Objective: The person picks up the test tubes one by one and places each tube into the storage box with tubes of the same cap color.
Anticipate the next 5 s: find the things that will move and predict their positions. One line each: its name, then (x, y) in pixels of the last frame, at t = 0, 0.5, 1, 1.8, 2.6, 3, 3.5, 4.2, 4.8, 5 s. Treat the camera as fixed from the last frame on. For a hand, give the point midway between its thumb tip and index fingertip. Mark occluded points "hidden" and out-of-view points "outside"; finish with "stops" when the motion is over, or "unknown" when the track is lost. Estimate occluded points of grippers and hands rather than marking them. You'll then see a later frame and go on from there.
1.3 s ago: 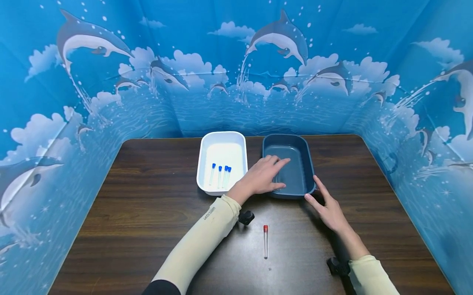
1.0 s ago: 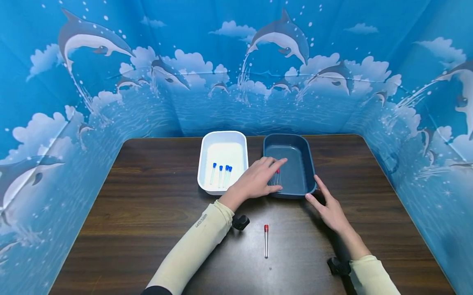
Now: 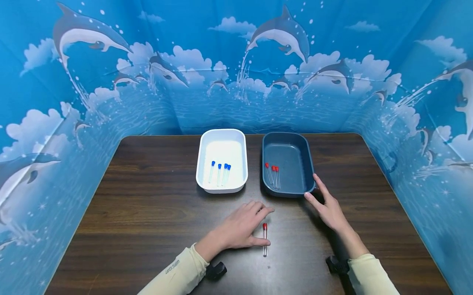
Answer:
red-capped test tube: (265, 238) (265, 238) (266, 240) (265, 238) (264, 223) (266, 214) (269, 204) (271, 192) (278, 179) (279, 177)
left hand: (268, 226) (266, 238) (268, 242) (268, 238) (266, 222) (268, 215) (271, 205) (273, 192) (279, 180) (279, 178)

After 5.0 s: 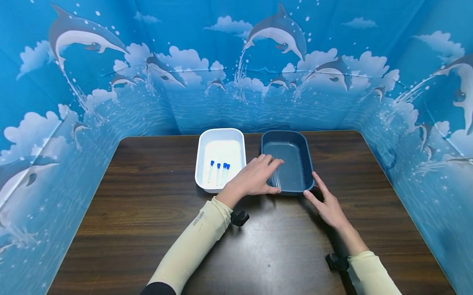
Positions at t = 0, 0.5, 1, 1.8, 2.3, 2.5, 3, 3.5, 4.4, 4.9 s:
left hand: (278, 177) (281, 173) (282, 174) (283, 175) (282, 176) (281, 176) (281, 176) (281, 176) (282, 174) (284, 169)

